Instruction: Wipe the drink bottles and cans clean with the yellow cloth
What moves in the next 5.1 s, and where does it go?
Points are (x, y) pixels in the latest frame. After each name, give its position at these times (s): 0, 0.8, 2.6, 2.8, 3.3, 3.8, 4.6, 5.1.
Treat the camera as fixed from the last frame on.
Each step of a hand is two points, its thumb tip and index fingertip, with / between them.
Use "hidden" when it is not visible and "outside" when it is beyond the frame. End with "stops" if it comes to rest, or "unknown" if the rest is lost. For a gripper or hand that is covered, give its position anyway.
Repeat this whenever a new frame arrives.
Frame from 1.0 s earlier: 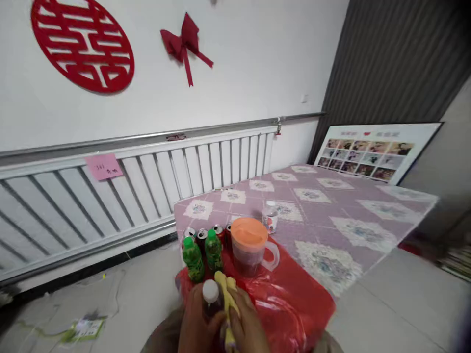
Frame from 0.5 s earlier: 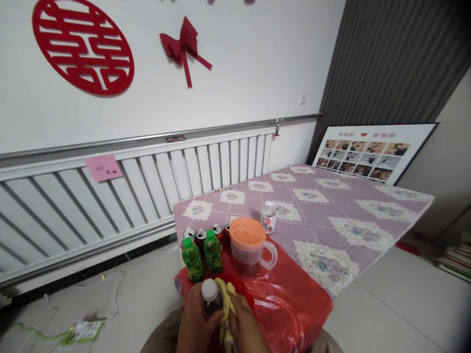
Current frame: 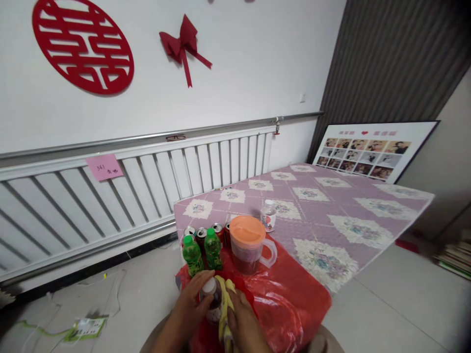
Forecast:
clear drink bottle with white cap: (213, 301) (209, 294) (205, 307) (196, 314) (210, 316) (202, 322) (204, 319) (201, 322)
yellow cloth: (226, 304) (222, 296) (225, 293) (205, 297) (230, 298) (218, 299) (221, 299) (227, 301)
left hand: (208, 295)/(214, 273) (201, 281)/(201, 264) (189, 304)/(187, 292) (189, 313)/(190, 297) (187, 325)/(187, 301) (186, 325)/(186, 305) (184, 331)/(193, 312) unknown
right hand: (227, 306)/(222, 287) (226, 308)/(222, 286) (229, 314)/(216, 293) (213, 326)/(198, 307) (240, 314)/(225, 297) (225, 325)/(211, 308) (229, 319)/(214, 301) (235, 314)/(221, 295)

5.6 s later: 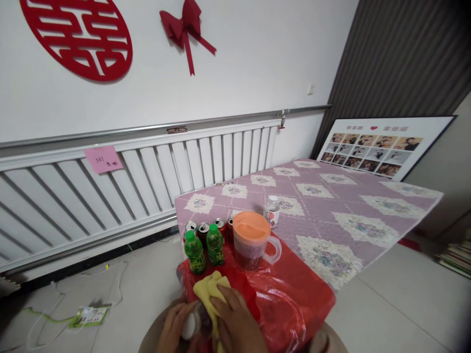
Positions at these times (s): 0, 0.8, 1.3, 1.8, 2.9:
yellow cloth: (210, 294) (217, 296) (226, 299) (220, 296) (222, 296)
left hand: (189, 330)/(195, 305) (180, 332)/(187, 313) unknown
right hand: (222, 319)/(207, 301) (228, 320)/(211, 301) (236, 317)/(220, 298) (231, 320)/(215, 300) (228, 318)/(214, 298)

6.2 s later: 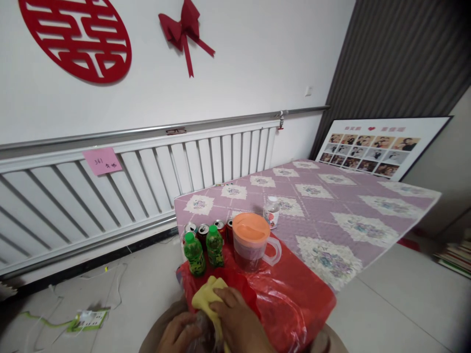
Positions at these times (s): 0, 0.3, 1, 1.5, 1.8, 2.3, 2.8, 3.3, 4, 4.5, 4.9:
clear drink bottle with white cap: hidden hidden hidden (190, 321) (206, 316) (209, 324) (215, 316) (215, 301) (222, 295) (219, 295) (218, 297)
yellow cloth: (209, 297) (228, 298) (230, 298) (205, 298) (230, 299) (215, 294) (222, 287) (229, 289) (234, 285) (235, 291) (234, 291)
right hand: (222, 319)/(207, 307) (240, 314)/(224, 300) (242, 313)/(227, 292) (215, 332)/(201, 306) (242, 317)/(225, 291) (229, 316)/(211, 298) (234, 311)/(218, 290) (238, 319)/(221, 294) (241, 303)/(229, 280) (248, 321)/(226, 296) (245, 318)/(227, 292)

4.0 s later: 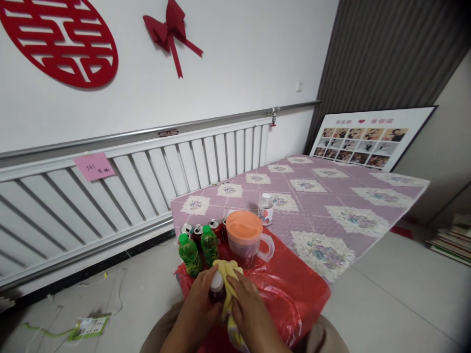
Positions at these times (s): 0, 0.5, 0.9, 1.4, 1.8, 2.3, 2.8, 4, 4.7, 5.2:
yellow cloth: (229, 282) (230, 289) (229, 288) (228, 288) (228, 288) (228, 289) (229, 298) (233, 301) (232, 299) (203, 276)
left hand: (213, 305)/(218, 266) (217, 295)/(202, 265) (214, 307)/(215, 272) (217, 299)/(209, 276) (219, 295)/(208, 277) (215, 305)/(211, 271) (220, 296)/(208, 273) (216, 306)/(208, 279) (218, 305)/(208, 279) (220, 302)/(208, 273)
right hand: (236, 300)/(224, 278) (242, 317)/(221, 294) (239, 314)/(222, 290) (238, 317)/(221, 293) (238, 316)/(221, 292) (238, 315)/(221, 291) (232, 303)/(229, 275) (231, 292)/(223, 277) (230, 290)/(224, 276) (207, 294)/(196, 278)

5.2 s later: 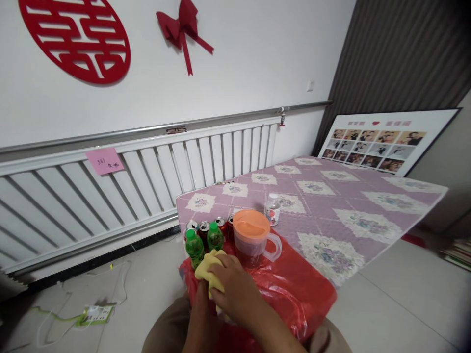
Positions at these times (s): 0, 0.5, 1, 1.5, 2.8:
yellow cloth: (210, 272) (225, 277) (239, 307) (234, 288) (259, 310)
left hand: (226, 299)/(214, 269) (225, 301)/(212, 273) (226, 301)/(216, 274) (221, 293)/(224, 268) (221, 288)/(214, 272)
right hand: (214, 289)/(203, 274) (222, 267)/(215, 258) (234, 288)/(228, 276) (234, 283)/(231, 266) (267, 318)/(255, 300)

